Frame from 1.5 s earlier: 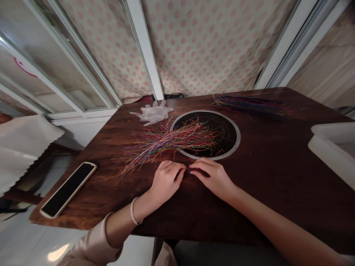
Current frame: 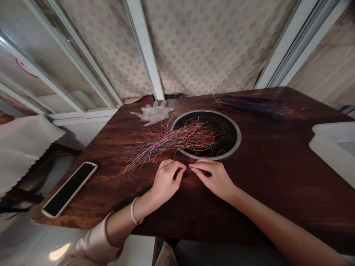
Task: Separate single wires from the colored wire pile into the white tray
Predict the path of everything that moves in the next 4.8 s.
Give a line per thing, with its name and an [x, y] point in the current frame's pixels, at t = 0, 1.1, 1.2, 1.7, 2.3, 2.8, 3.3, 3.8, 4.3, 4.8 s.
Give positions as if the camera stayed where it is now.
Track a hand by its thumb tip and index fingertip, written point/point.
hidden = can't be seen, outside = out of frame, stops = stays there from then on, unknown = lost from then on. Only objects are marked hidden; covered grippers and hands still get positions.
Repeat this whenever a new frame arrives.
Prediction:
right hand: [193, 168]/[187, 168] [194, 168]/[187, 169] [194, 168]/[187, 169] [194, 169]/[186, 169] [193, 169]/[186, 169] [194, 169]/[186, 167] [194, 171]/[187, 170] [194, 171]/[187, 171] [194, 168]/[189, 170] [196, 168]/[191, 174]

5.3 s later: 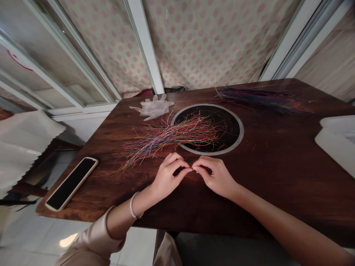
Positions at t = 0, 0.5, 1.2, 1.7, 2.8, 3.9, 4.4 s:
thin red wire: [192, 168] [191, 169] [191, 166] [192, 164] [190, 164] [196, 148] [178, 144]
left hand: [191, 168]/[190, 170] [187, 169]/[188, 171] [184, 166]/[190, 170] [187, 167]/[193, 165] [185, 162]/[187, 165] [175, 155]/[182, 155] [175, 151]/[177, 153]
right hand: [197, 165]/[194, 174] [196, 166]/[194, 173] [196, 164]/[194, 170] [195, 164]/[194, 170] [196, 163]/[194, 168] [224, 138]/[224, 143] [221, 136]/[218, 133]

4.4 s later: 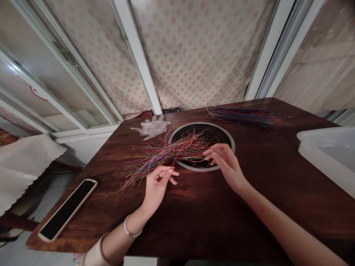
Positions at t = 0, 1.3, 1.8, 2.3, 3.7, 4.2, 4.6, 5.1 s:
white plastic tray: [332, 155] [332, 155] [332, 155] outside [287, 158] stops
thin red wire: [175, 163] [188, 184] [192, 190] [192, 193] [194, 190] [183, 177] [187, 175] [190, 174]
left hand: [173, 169]/[174, 170] [185, 184]/[190, 187] [188, 189]/[193, 194] [190, 191]/[193, 197] [189, 192]/[195, 193] [178, 179]/[181, 177] [181, 179]/[183, 178] [182, 179]/[184, 178]

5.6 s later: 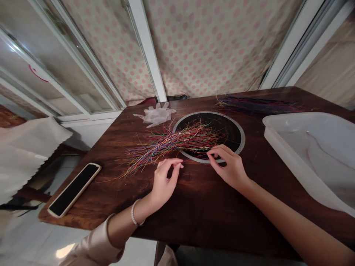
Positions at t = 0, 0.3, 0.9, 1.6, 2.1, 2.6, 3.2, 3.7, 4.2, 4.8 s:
thin red wire: [194, 158] [195, 162] [195, 170] [192, 153] [189, 153] [191, 152] [194, 170] [184, 161] [183, 163] [187, 169]
left hand: [179, 165]/[182, 163] [182, 168]/[188, 169] [191, 175]/[193, 175] [169, 159]/[176, 164] [167, 155]/[172, 162] [167, 157]/[172, 155] [190, 174]/[197, 165] [175, 162]/[178, 163] [177, 163]/[180, 163] [184, 168]/[188, 170]
right hand: [211, 154]/[207, 156] [214, 156]/[207, 156] [205, 168]/[197, 168] [217, 152]/[208, 149] [213, 154]/[203, 153] [222, 151]/[211, 151] [199, 169]/[194, 172] [195, 174]/[189, 171] [190, 182]/[181, 179] [195, 172]/[186, 172]

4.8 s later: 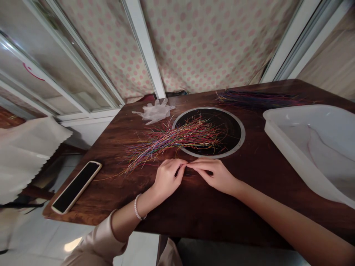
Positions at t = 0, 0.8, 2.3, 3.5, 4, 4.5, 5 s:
right hand: [195, 168]/[185, 168] [200, 160]/[196, 161] [196, 165]/[191, 157] [197, 167]/[194, 171] [195, 168]/[194, 171] stops

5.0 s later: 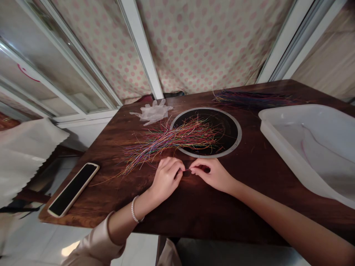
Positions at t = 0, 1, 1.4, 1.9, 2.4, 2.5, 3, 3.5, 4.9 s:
left hand: [180, 168]/[184, 172] [188, 170]/[190, 172] [186, 168]/[187, 170] [185, 168]/[186, 172] [183, 166]/[185, 171] [182, 166]/[184, 172] [182, 167]/[185, 172] [182, 168]/[185, 171] [182, 172]/[186, 176]

